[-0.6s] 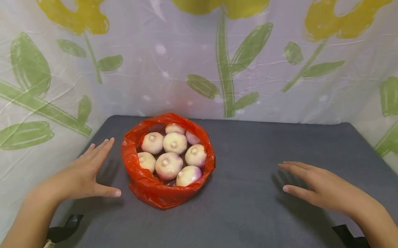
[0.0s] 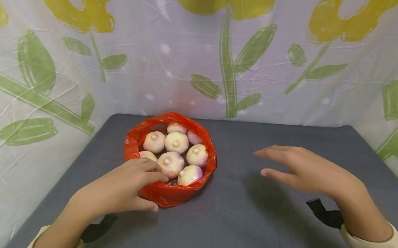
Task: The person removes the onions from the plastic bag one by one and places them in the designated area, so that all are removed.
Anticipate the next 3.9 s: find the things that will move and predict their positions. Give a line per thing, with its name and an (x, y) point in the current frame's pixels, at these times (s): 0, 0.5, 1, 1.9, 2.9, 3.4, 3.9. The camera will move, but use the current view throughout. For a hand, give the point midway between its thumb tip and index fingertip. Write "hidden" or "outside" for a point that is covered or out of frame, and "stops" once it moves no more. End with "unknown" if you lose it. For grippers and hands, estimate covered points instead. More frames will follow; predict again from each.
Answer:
white and purple onion: (197, 156) (197, 156) (197, 156) (194, 156) (191, 159) (190, 158) (188, 157)
left hand: (160, 195) (168, 200) (168, 201) (165, 198) (164, 197) (166, 198) (166, 200)
right hand: (255, 165) (218, 153) (193, 151) (190, 156) (188, 156) (189, 159) (185, 161)

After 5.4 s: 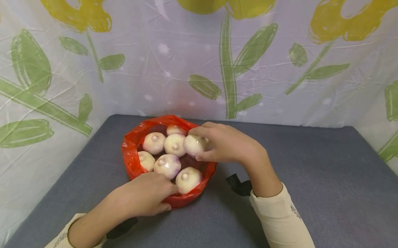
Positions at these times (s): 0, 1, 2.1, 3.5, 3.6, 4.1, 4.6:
white and purple onion: (195, 145) (214, 132) (226, 129) (228, 136) stops
right hand: (190, 148) (210, 133) (221, 128) (227, 128) (227, 127) (225, 131) (227, 133)

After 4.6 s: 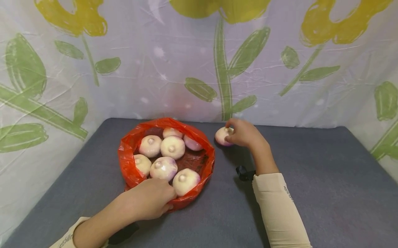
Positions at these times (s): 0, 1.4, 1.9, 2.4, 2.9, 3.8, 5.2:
white and purple onion: (225, 136) (225, 126) stops
white and purple onion: (187, 182) (187, 182) (187, 182) (187, 182) (185, 182) (185, 181) (189, 173)
right hand: (223, 134) (223, 123) (194, 130) (179, 170) (178, 179) (180, 183) (184, 171)

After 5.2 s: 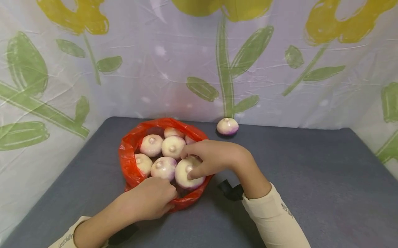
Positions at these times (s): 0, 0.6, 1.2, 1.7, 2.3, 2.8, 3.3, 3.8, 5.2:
white and purple onion: (190, 173) (202, 160) (223, 144) (235, 130) (250, 120) (253, 121) (254, 124) (253, 126) (251, 127)
right hand: (185, 171) (197, 155) (219, 139) (232, 125) (246, 113) (250, 113) (252, 116) (251, 120) (220, 112)

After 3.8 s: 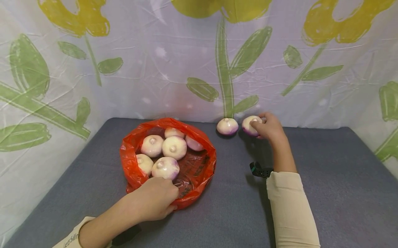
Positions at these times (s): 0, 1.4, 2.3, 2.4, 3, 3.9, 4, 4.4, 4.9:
pale purple onion: (195, 143) (195, 143) hidden hidden hidden (196, 154) (195, 155) (195, 158) (194, 158)
right hand: (250, 119) (220, 112) (181, 145) (182, 145) (191, 147) (188, 156) (188, 159) (189, 165) (189, 165)

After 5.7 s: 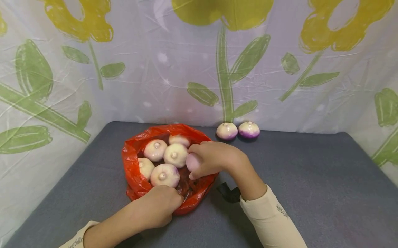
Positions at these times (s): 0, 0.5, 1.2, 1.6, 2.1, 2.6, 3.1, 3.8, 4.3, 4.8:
pale purple onion: (195, 162) (199, 162) (211, 155) (222, 145) (236, 135) (252, 124) (259, 119) (268, 115) (269, 118) (272, 122)
right hand: (189, 168) (190, 162) (202, 158) (211, 147) (226, 138) (240, 123) (251, 116) (257, 113) (259, 116) (265, 119)

